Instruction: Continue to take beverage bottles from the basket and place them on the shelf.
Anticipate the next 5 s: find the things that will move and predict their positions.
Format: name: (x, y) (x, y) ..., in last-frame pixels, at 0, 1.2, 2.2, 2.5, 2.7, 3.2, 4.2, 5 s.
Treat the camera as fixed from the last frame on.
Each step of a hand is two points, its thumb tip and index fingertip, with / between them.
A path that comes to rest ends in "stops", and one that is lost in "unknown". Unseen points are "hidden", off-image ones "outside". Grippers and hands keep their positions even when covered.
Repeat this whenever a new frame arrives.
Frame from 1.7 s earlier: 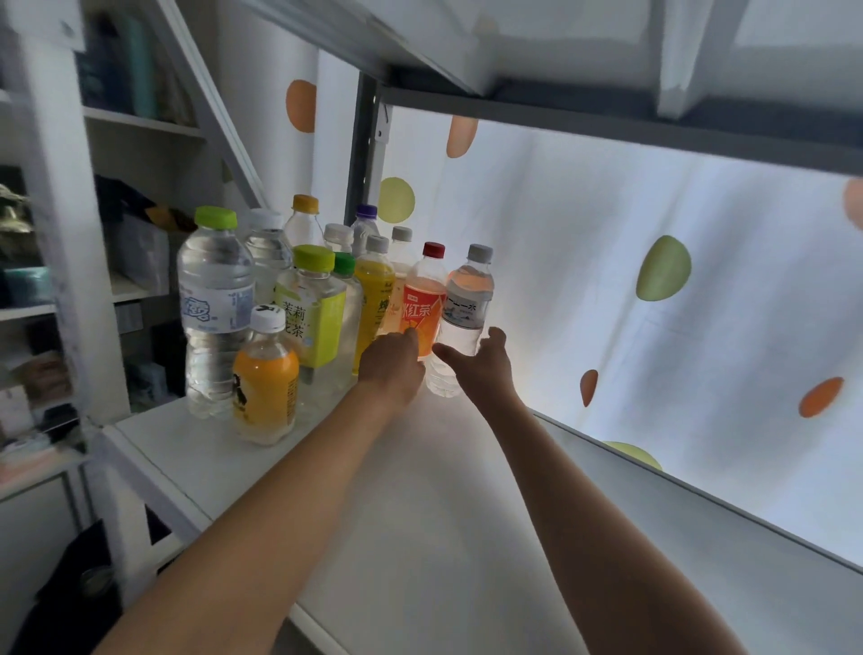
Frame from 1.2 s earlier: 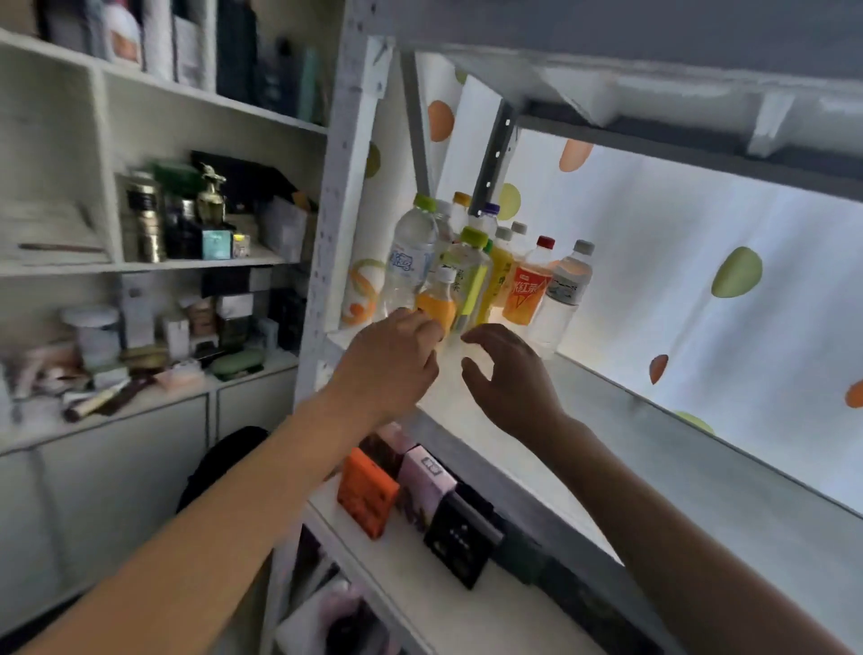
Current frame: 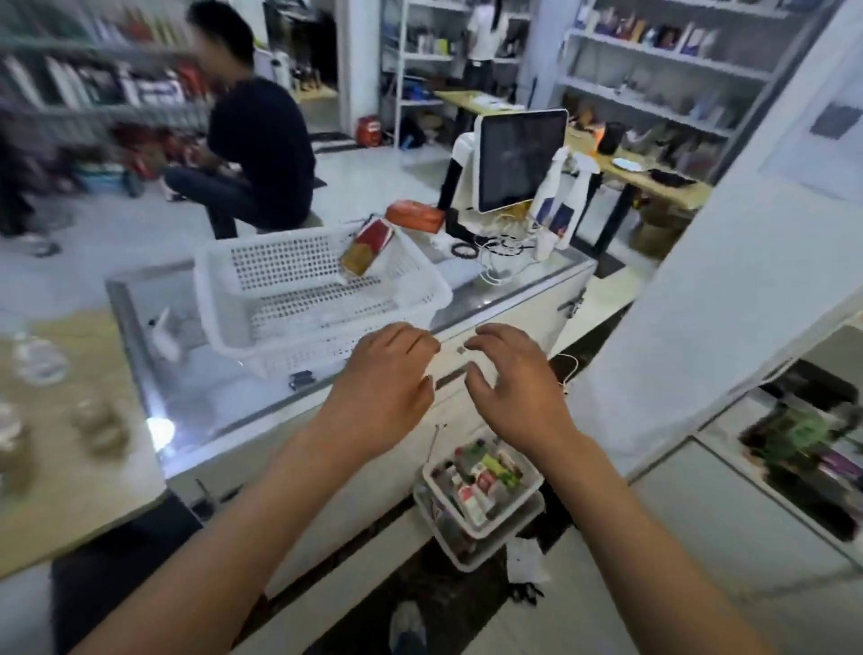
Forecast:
brown tea bottle with gold and red label: (365, 247) (345, 232) (400, 204) (541, 227) (704, 290) hidden hidden hidden
left hand: (425, 380)/(431, 352) (325, 249)/(320, 240) (388, 254)/(388, 242) (492, 283)/(495, 268) (605, 346)/(619, 326) outside unknown
right hand: (475, 367)/(471, 346) (362, 244)/(359, 222) (402, 246)/(430, 225) (518, 264)/(566, 260) (652, 327)/(712, 338) outside unknown

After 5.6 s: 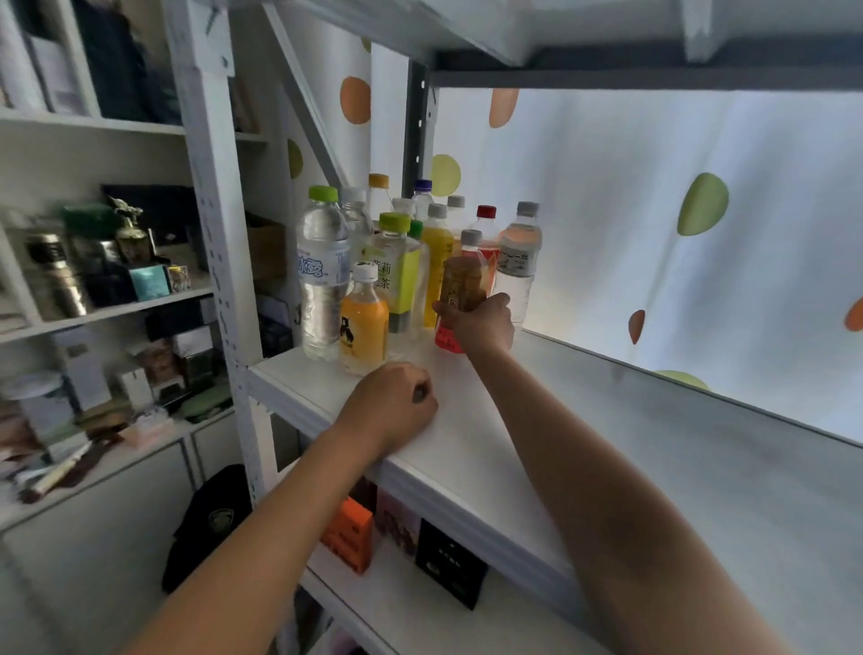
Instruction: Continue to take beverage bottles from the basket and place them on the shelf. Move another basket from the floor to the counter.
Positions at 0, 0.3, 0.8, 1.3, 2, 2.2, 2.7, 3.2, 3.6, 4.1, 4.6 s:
left hand: (433, 393)/(429, 396) (428, 385)/(425, 394) (426, 384)/(423, 393) (393, 381)/(387, 404) (326, 609)/(336, 519) outside/(263, 607) outside unknown
right hand: (435, 303)/(486, 305) (446, 323)/(468, 326) (454, 320)/(461, 335) (467, 380)/(466, 366) (395, 602)/(416, 531) outside/(331, 616) outside unknown

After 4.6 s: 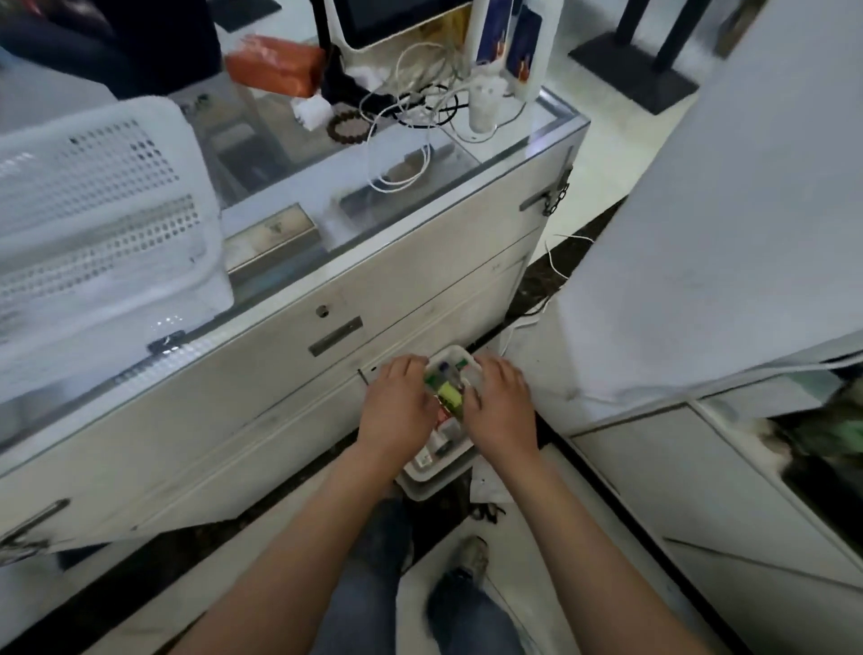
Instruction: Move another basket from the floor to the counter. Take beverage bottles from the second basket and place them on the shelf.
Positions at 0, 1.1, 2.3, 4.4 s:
white plastic tub basket: (442, 412) (437, 412) (444, 461) (18, 263)
left hand: (427, 389)/(424, 355) (405, 411)/(404, 428) (383, 471)/(370, 472) outside
right hand: (472, 387)/(478, 359) (471, 388)/(489, 376) (506, 449)/(517, 438) outside/(27, 148)

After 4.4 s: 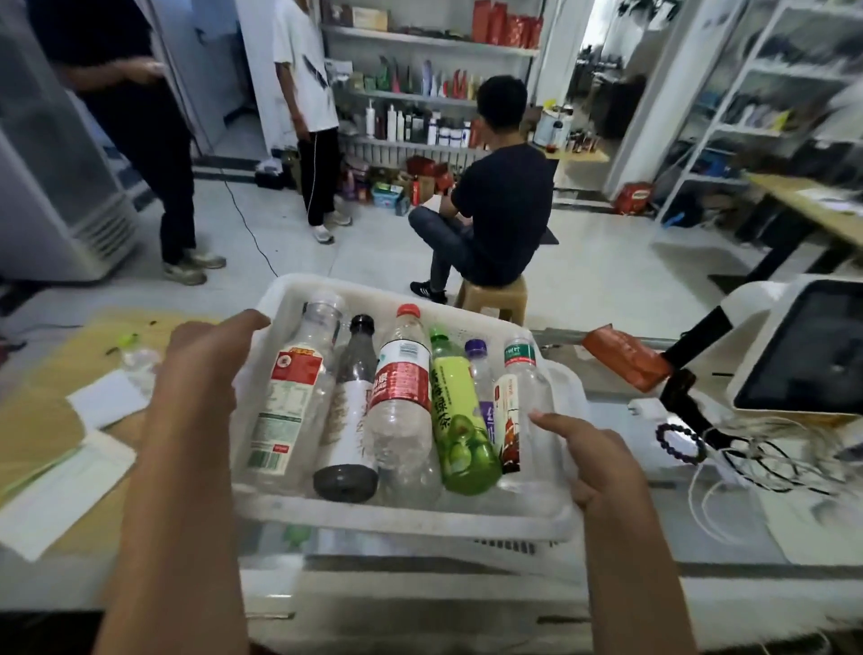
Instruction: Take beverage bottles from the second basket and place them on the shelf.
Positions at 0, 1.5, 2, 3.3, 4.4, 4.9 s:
white plastic tub basket: (405, 412) (435, 430) (435, 430) (435, 430) hidden hidden
clear tea bottle with white label and green neck band: (290, 392) (360, 376) (351, 392) (446, 404) hidden hidden
red-capped water bottle with red and white label: (401, 392) (421, 408) (420, 405) (526, 455) hidden hidden
left hand: (264, 313)/(241, 336) (372, 386)/(347, 375) (366, 441)/(333, 417) (435, 443)/(450, 405) unknown
right hand: (532, 417)/(557, 437) (434, 385)/(453, 380) (383, 425)/(437, 409) (485, 501)/(532, 474) unknown

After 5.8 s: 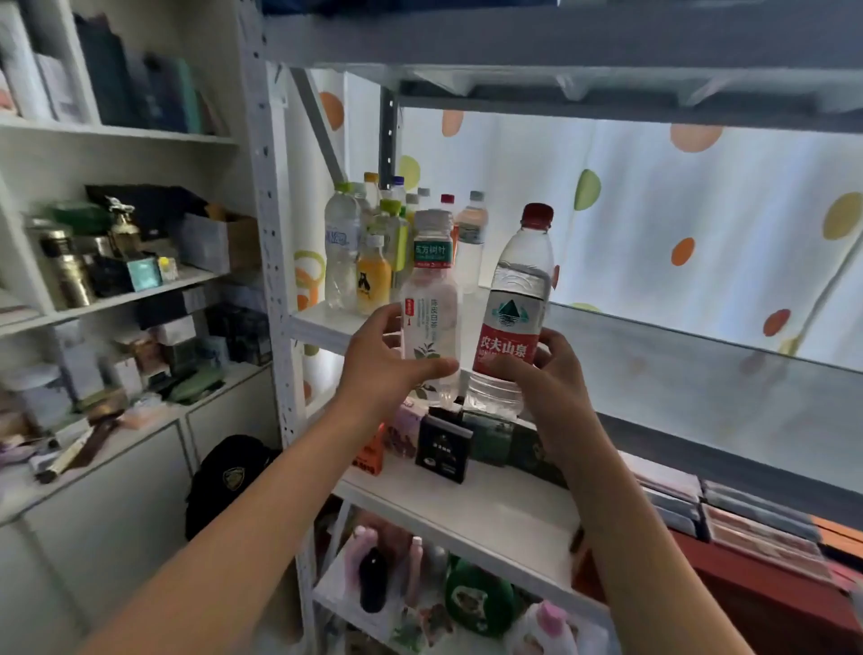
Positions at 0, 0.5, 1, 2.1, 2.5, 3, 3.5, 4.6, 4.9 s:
clear tea bottle with white label and green neck band: (430, 311) (438, 251) (437, 255) (425, 253) (424, 255) (420, 260) (420, 260) hidden hidden
red-capped water bottle with red and white label: (514, 312) (498, 245) (482, 223) (466, 233) (459, 249) (456, 249) (456, 249) hidden hidden
left hand: (456, 360)/(415, 307) (457, 284)/(426, 259) (446, 291)/(419, 264) (429, 283)/(414, 298) (423, 281)/(410, 294) (425, 296)/(414, 295) (207, 420)/(177, 373) unknown
right hand: (479, 362)/(514, 333) (481, 284)/(504, 260) (472, 255)/(491, 233) (452, 264)/(463, 246) (448, 276)/(467, 252) (455, 293)/(459, 270) (213, 402)/(187, 347) unknown

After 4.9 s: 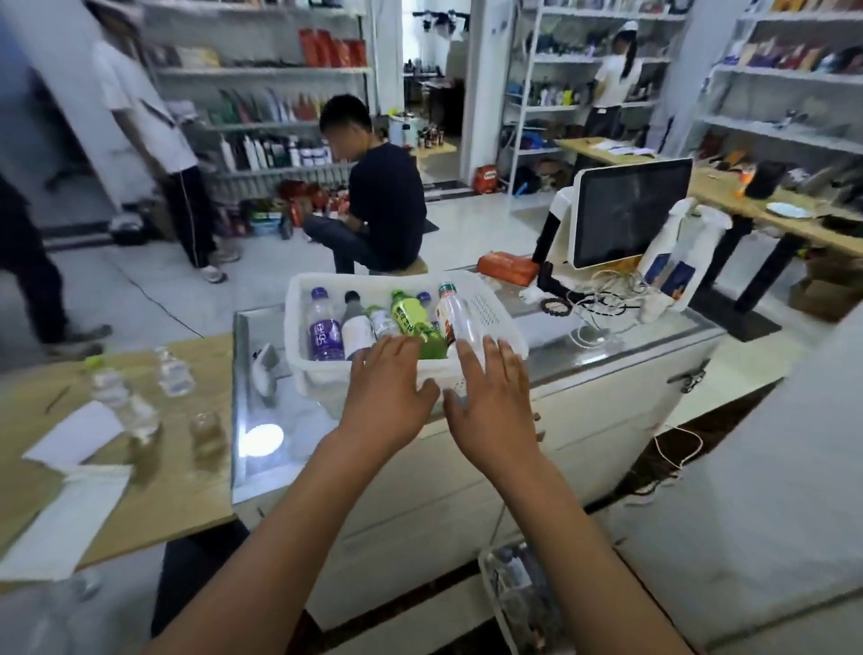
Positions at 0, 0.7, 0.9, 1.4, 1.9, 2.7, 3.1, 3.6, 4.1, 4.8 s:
dark bottle with black cap and white label: (357, 328) (356, 321) (357, 319) (358, 322) (362, 304) (540, 252) (765, 328) hidden hidden hidden
green tea bottle with green cap: (415, 323) (401, 307) (404, 309) (412, 320) (415, 297) (591, 292) (839, 393) hidden hidden hidden
left hand: (432, 379)/(422, 339) (354, 320)/(342, 326) (368, 320)/(353, 329) (376, 343)/(360, 333) (376, 322)/(362, 319) (541, 302)/(534, 273) (729, 390)/(741, 353) outside unknown
right hand: (450, 386)/(464, 336) (400, 320)/(410, 294) (405, 321)/(418, 300) (409, 335)/(418, 323) (411, 318)/(418, 306) (568, 321)/(589, 301) (771, 417)/(819, 410) unknown

